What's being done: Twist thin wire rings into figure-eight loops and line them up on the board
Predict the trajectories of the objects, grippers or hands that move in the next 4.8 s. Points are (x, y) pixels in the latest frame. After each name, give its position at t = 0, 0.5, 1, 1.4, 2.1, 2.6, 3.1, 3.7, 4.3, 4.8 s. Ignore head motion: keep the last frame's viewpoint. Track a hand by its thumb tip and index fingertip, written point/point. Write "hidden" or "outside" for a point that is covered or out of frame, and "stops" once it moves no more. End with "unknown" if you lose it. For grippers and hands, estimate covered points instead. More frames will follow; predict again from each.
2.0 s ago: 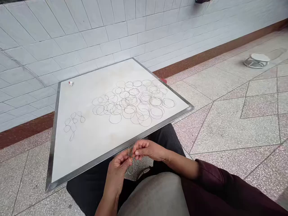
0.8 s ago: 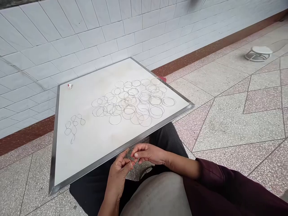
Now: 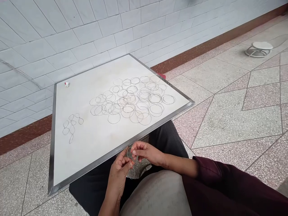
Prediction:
thin wire ring: (132, 161) (131, 157) (124, 154) (123, 153) (124, 156) (124, 155) (126, 154) (127, 154) (128, 156) (128, 159)
left hand: (134, 159)/(129, 146) (133, 159)/(126, 145) (126, 153)/(118, 144) (126, 153)/(118, 144) (124, 153)/(116, 144) (128, 155)/(121, 144) (129, 156)/(124, 146) (130, 157)/(126, 146) (129, 156)/(128, 147) (131, 162)/(128, 150)
right hand: (132, 152)/(133, 152) (133, 148)/(133, 149) (126, 166)/(130, 161) (128, 166)/(130, 162) (126, 166)/(129, 161) (126, 154)/(127, 154) (127, 153)/(128, 153) (127, 152)/(128, 153) (127, 155)/(128, 155) (128, 154)/(128, 153)

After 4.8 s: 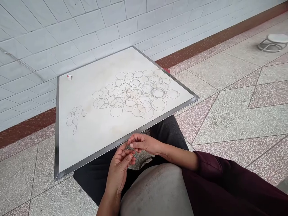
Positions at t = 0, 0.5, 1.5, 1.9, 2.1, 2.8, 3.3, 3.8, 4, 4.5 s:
left hand: (133, 153)/(130, 142) (130, 151)/(126, 141) (132, 152)/(129, 141) (128, 151)/(126, 142) (129, 151)/(127, 143) (130, 150)/(125, 142) (130, 150)/(125, 142) (127, 154)/(126, 147) stops

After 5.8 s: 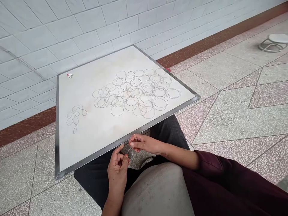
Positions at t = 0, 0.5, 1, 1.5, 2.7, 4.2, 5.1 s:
thin wire ring: (130, 151) (129, 151) (128, 150) (128, 150) (130, 156) (80, 130) (80, 133)
left hand: (127, 154)/(123, 145) (126, 154)/(122, 146) (128, 151)/(125, 144) (127, 151)/(126, 145) (131, 154)/(129, 148) (79, 133)/(75, 129) (80, 139)/(75, 134)
right hand: (130, 145)/(131, 145) (131, 148)/(130, 146) (130, 149)/(130, 147) (129, 149)/(130, 148) (129, 153)/(130, 153) (99, 137)/(96, 134) (99, 137)/(96, 136)

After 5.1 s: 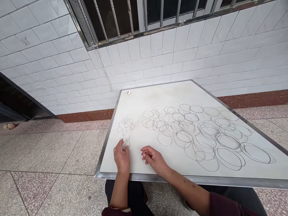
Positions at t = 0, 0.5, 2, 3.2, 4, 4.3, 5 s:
thin wire ring: (127, 141) (127, 141) (144, 166) (160, 179) (163, 181) (166, 182) (168, 182)
left hand: (126, 146)/(123, 140) (126, 148)/(123, 140) (144, 166)/(139, 155) (162, 180)/(154, 162) (166, 181)/(157, 165) (170, 185)/(160, 167) (173, 187)/(162, 167)
right hand: (144, 155)/(141, 152) (135, 141)/(130, 140) (148, 165)/(144, 161) (167, 183)/(162, 183) (170, 188)/(165, 188) (171, 188)/(167, 186) (171, 186)/(163, 172)

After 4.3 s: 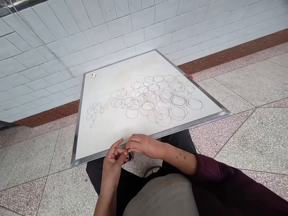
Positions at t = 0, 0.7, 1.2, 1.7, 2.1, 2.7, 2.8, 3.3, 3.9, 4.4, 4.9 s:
thin wire ring: (126, 149) (129, 148) (128, 148) (125, 150) (120, 151) (121, 149) (122, 149) (122, 149) stops
left hand: (128, 150)/(123, 140) (131, 150)/(126, 138) (130, 150)/(126, 139) (127, 151)/(124, 142) (119, 147)/(113, 141) (121, 147)/(116, 142) (122, 147)/(116, 143) (123, 147)/(119, 143) stops
right hand: (129, 152)/(128, 152) (130, 151)/(124, 143) (129, 147)/(122, 143) (126, 148)/(120, 143) (122, 162)/(124, 152) (124, 154)/(125, 151) (125, 153)/(125, 150) (127, 151)/(125, 152) (127, 152)/(126, 155) (127, 152)/(128, 156) (127, 151)/(126, 153)

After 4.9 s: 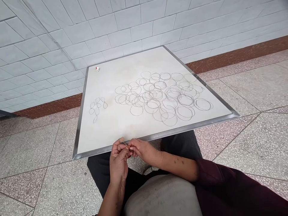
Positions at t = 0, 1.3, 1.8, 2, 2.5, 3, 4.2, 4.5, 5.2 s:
left hand: (129, 146)/(123, 139) (130, 146)/(123, 137) (133, 149)/(123, 134) (134, 150)/(124, 134) (130, 148)/(124, 134) (131, 149)/(124, 136) (132, 149)/(126, 138) (132, 150)/(127, 138) (131, 147)/(126, 139)

